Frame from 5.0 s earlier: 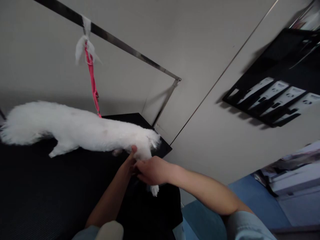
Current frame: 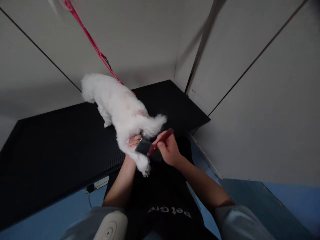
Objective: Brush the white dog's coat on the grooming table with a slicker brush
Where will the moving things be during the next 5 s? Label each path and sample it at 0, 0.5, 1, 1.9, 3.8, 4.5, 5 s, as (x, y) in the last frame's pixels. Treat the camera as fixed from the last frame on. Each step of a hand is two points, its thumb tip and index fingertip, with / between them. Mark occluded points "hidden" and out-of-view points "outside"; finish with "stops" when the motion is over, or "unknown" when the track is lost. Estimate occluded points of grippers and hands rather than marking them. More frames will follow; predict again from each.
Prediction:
red-handled slicker brush: (151, 147) (154, 146) (143, 132) (128, 160) (163, 140) (163, 135) (147, 137)
small white dog: (122, 110) (124, 109) (121, 108) hidden (140, 113) (140, 109) (140, 103)
left hand: (135, 135)/(133, 142) (137, 136)/(137, 138) (132, 140)/(140, 140) unknown
right hand: (154, 144)/(155, 140) (154, 141)/(154, 137) (144, 126)/(147, 123) (123, 166)/(121, 162) (157, 142)/(157, 140) (156, 135)/(157, 135) (148, 142)/(150, 143)

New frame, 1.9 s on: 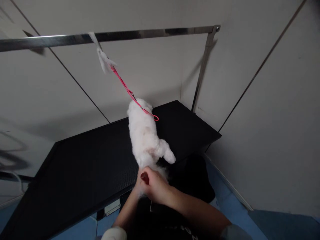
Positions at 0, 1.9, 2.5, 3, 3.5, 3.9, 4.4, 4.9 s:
red-handled slicker brush: (145, 177) (175, 158) (175, 153) (161, 155) (150, 162) (148, 163) (149, 154) (158, 160)
small white dog: hidden (155, 134) (154, 130) (155, 125) (160, 126) (159, 127) (159, 120) (158, 127)
right hand: (140, 183)/(139, 180) (170, 159)/(170, 157) (169, 153)/(170, 152) (162, 159)/(163, 161) (148, 163)/(146, 169) (143, 165)/(141, 170) (143, 160)/(141, 165) (157, 165)/(156, 170)

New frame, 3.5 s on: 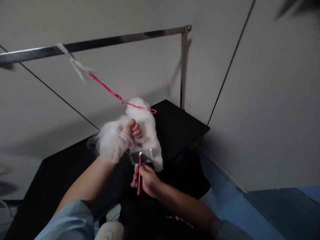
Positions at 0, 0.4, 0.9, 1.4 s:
red-handled slicker brush: (141, 164) (138, 166) (138, 156) (149, 160)
right hand: (139, 166)/(136, 171) (134, 168)/(132, 173) (133, 163)/(132, 169) (148, 166)/(147, 171)

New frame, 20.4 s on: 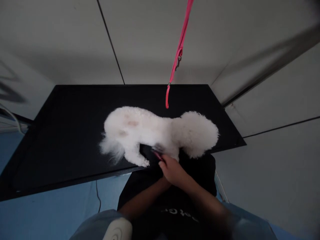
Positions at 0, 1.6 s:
red-handled slicker brush: (158, 153) (192, 179)
right hand: (162, 160)/(159, 158) (161, 204)/(159, 197)

